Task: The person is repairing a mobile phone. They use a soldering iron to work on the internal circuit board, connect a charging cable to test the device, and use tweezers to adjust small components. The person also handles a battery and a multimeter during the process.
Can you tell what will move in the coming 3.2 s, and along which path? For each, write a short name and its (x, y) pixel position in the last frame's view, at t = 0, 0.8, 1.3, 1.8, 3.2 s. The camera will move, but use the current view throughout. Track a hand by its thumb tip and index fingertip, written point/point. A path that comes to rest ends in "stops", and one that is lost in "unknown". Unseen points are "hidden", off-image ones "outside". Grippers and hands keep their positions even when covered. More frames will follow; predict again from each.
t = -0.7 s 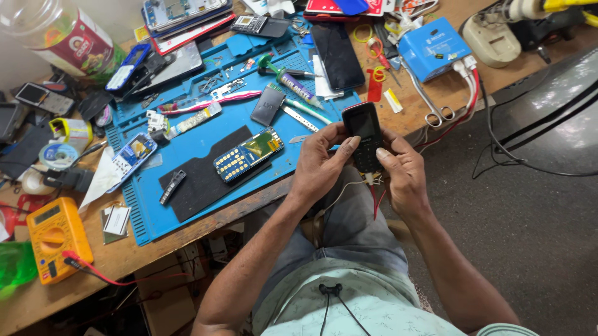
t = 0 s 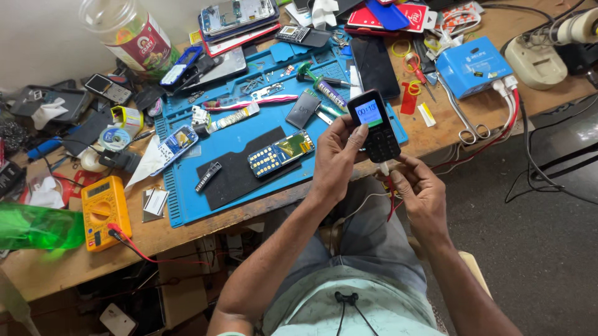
black keypad phone: (374, 127) (390, 138) (388, 136) (385, 139) (414, 13)
red charging cable with white plug: (392, 196) (389, 205) (388, 204) (390, 210) (436, 110)
left hand: (364, 125)/(371, 119) (382, 149)/(385, 128) (379, 143)/(385, 129) (378, 142)/(381, 129) (254, 231)/(251, 208)
right hand: (394, 175)/(394, 156) (397, 171)/(398, 153) (394, 174)/(392, 159) (386, 182)/(380, 181) (419, 10)/(422, 11)

